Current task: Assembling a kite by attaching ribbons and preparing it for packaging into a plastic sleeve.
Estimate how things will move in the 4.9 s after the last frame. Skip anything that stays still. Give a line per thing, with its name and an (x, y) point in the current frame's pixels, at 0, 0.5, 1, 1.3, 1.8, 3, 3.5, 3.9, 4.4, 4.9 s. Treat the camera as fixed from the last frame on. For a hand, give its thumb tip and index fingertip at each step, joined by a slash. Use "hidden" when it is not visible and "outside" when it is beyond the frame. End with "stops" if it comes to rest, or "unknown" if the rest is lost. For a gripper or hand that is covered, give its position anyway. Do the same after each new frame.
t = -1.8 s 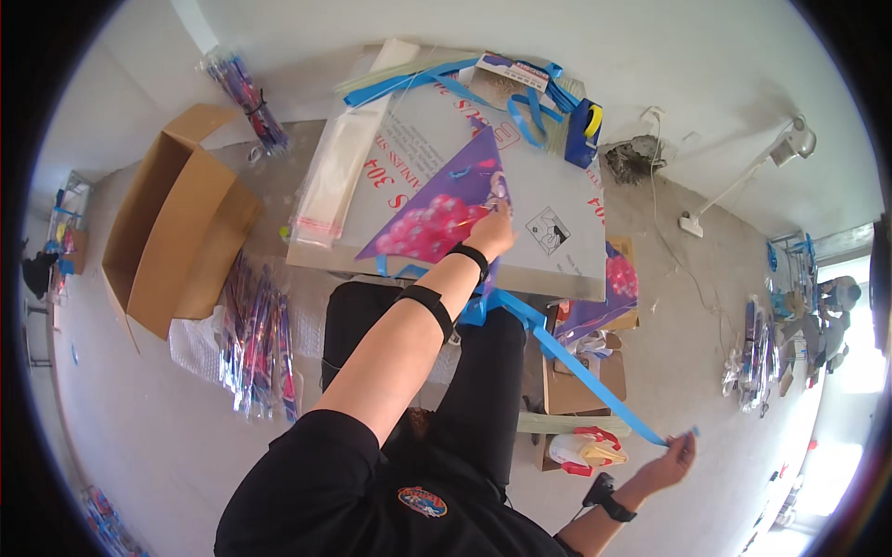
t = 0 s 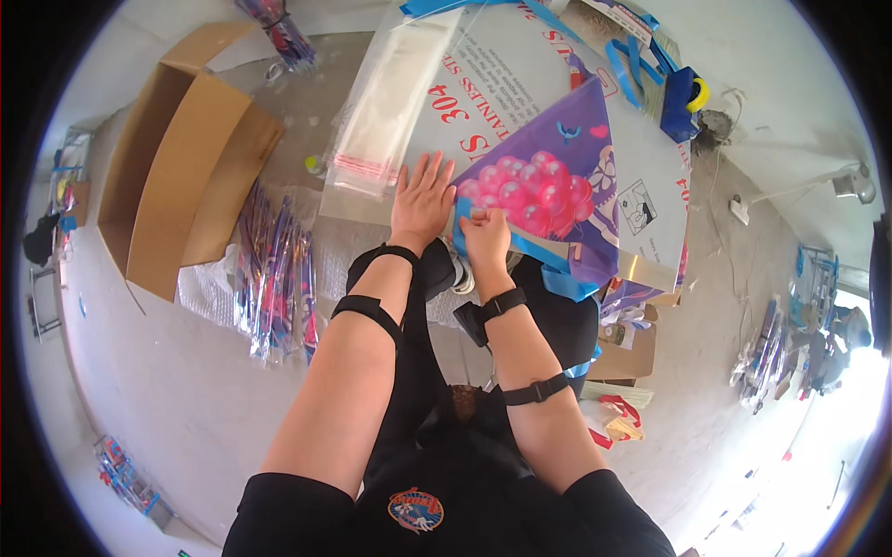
blue ribbon tail: (527, 245) (530, 246) (502, 243) (501, 243) (503, 241) (538, 250) (552, 239) stops
left hand: (451, 189)/(448, 162) (466, 201)/(450, 162) (467, 199)/(451, 161) (465, 202)/(450, 162) (465, 203)/(450, 161) (463, 206)/(451, 161) (461, 210)/(454, 169) (454, 211)/(449, 169) unknown
right hand: (459, 219)/(474, 218) (464, 219)/(478, 218) (459, 263)/(468, 261) (457, 262)/(466, 260) (458, 261)/(467, 260) (471, 211)/(472, 198) (494, 212)/(498, 193) (681, 236)/(677, 233) (691, 127)/(689, 130) (690, 130)/(690, 132)

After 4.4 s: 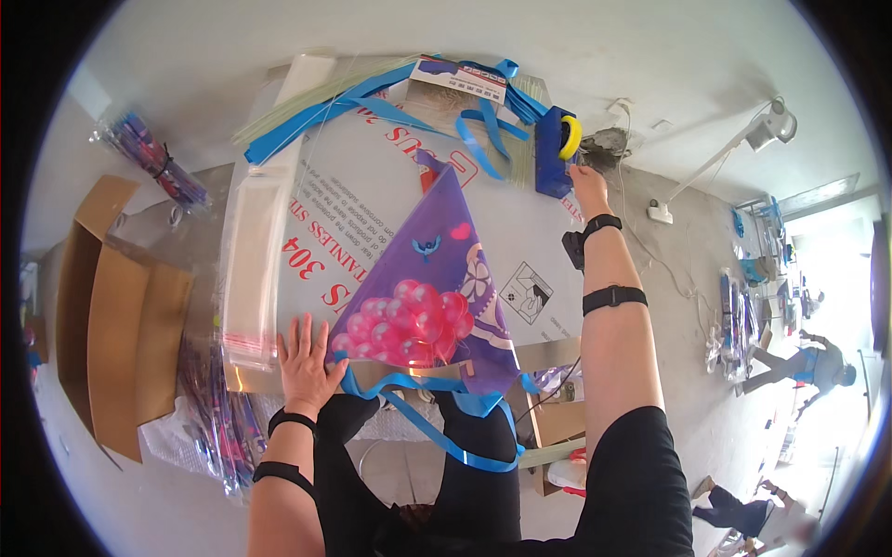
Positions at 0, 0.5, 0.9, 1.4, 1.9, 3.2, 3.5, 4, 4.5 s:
right hand: (567, 166)/(568, 169) (567, 170)/(568, 174) (586, 201)/(582, 206) (363, 334)/(361, 329) (351, 340)/(363, 325) (349, 341)/(364, 329) (351, 338)/(366, 329) (353, 334)/(370, 332) (511, 443)/(504, 444)

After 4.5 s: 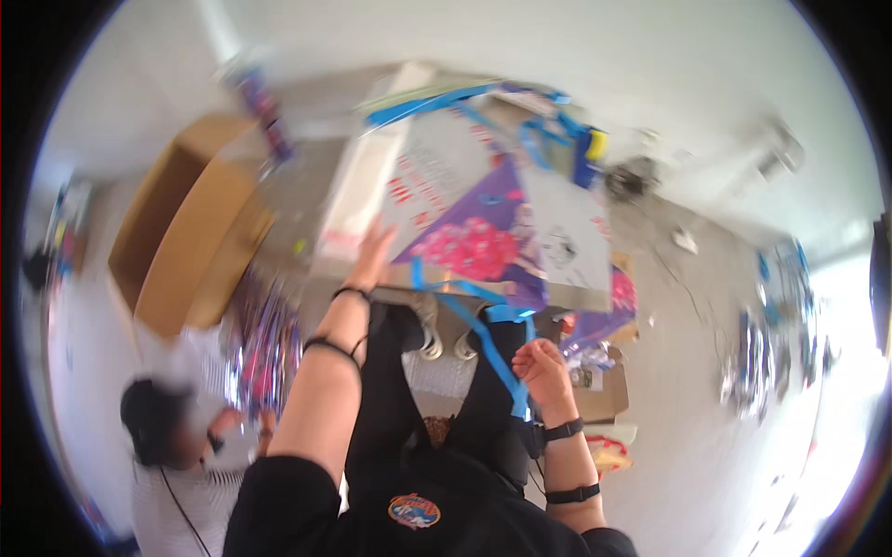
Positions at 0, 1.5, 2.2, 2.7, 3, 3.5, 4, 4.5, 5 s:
left hand: (375, 237)/(367, 221) (346, 378)/(390, 366) (355, 358)/(397, 348) (356, 352)/(395, 345) (357, 345)/(397, 339) (376, 337)/(417, 338) (380, 335)/(420, 339) stops
right hand: (525, 344)/(519, 345) (561, 380)/(552, 381) (570, 369)/(561, 368) (569, 369)/(562, 369) (548, 355)/(540, 355) (532, 352)/(511, 345) (528, 354)/(508, 345) stops

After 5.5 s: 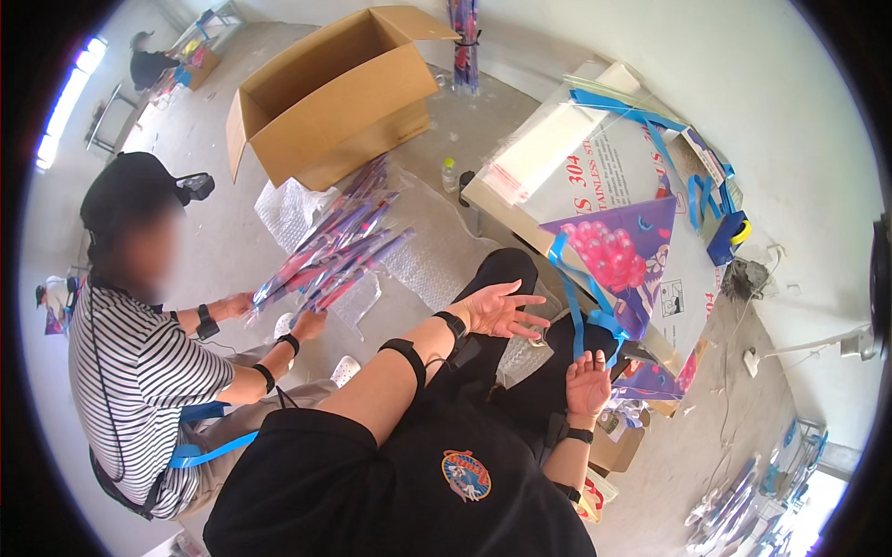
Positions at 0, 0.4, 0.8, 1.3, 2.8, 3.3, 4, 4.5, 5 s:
purple cartoon-print kite: (623, 251) (623, 251) (623, 251) (623, 251) (623, 251) (623, 251) (624, 255) (635, 259) (702, 297)
blue ribbon tail: (577, 284) (577, 284) (577, 284) (577, 284) (577, 284) (577, 284) (577, 284) (574, 302) (626, 384)
left hand: (520, 278)/(545, 301) (514, 278)/(540, 302) (512, 275)/(538, 301) (519, 278)/(544, 303) (521, 279)/(548, 303) (512, 277)/(536, 301) (554, 229)/(545, 211) (579, 249)/(573, 236) (587, 337)/(599, 318)
right hand: (610, 370)/(601, 353) (605, 372)/(597, 352) (604, 375)/(595, 353) (610, 374)/(601, 356) (610, 373)/(601, 354) (604, 376)/(594, 353) (604, 379)/(593, 358) (603, 366)/(596, 352) (613, 305)/(630, 301)

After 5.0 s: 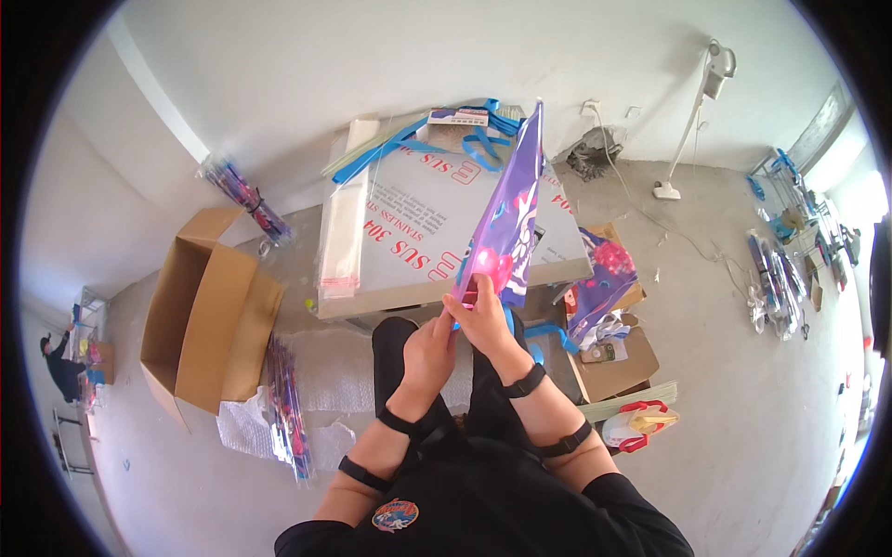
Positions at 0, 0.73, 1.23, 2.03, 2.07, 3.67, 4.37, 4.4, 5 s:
purple cartoon-print kite: (510, 223) (470, 249) (479, 244) (473, 276) (473, 275) (497, 277) (508, 222) (505, 215) (508, 100)
blue ribbon tail: (537, 330) (514, 368) (553, 354) (561, 356) (563, 356) (650, 333) (657, 260) (658, 252) (659, 222)
left hand: (461, 334)/(454, 315) (349, 221)/(345, 205) (299, 218)/(297, 205) (224, 230)/(223, 218) (223, 231)/(222, 219) (225, 243)/(240, 225) (321, 178)/(321, 177) (335, 166)/(335, 166) (382, 45)/(387, 41)
right hand: (453, 298)/(468, 281) (634, 263)/(631, 253) (659, 261)/(661, 252) (652, 272)/(658, 259) (653, 274)/(660, 260) (695, 246)/(712, 227) (698, 160)/(704, 154) (698, 150)/(704, 145) (583, 189)/(590, 173)

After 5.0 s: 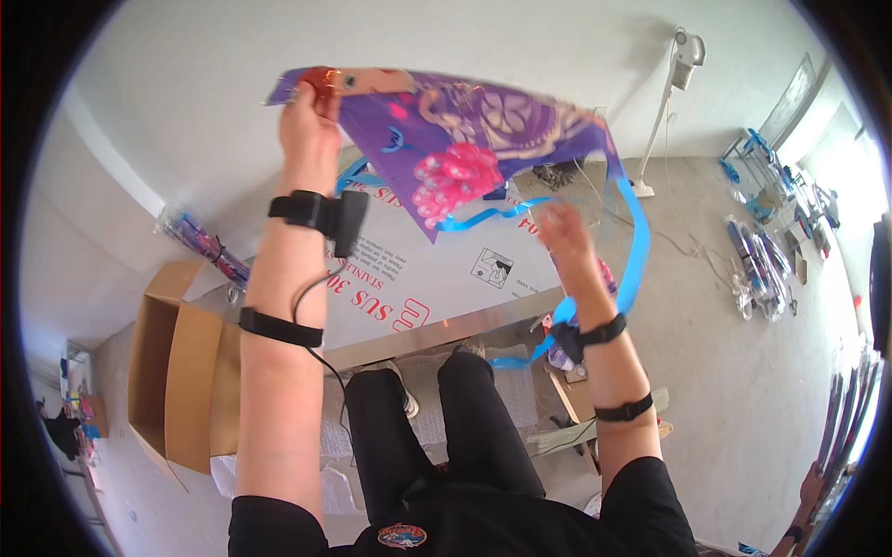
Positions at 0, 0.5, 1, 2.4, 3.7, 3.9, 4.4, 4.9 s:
purple cartoon-print kite: (453, 132) (413, 214) (410, 171) (435, 265) stops
blue ribbon tail: (636, 258) (624, 204) (630, 183) (563, 280) (563, 280) (561, 277) (554, 277) (569, 280)
left hand: (304, 88)/(310, 82) (289, 183)/(293, 179) (281, 216)/(283, 209) (348, 288)/(355, 306) (430, 322)/(426, 297) (431, 324)/(427, 299) unknown
right hand: (547, 227)/(554, 204) (652, 202)/(651, 176) (696, 199)/(686, 193) (478, 310)/(476, 290) (494, 305)/(496, 287) (543, 299)/(545, 286) (577, 274)/(572, 264) (603, 264)/(607, 257)

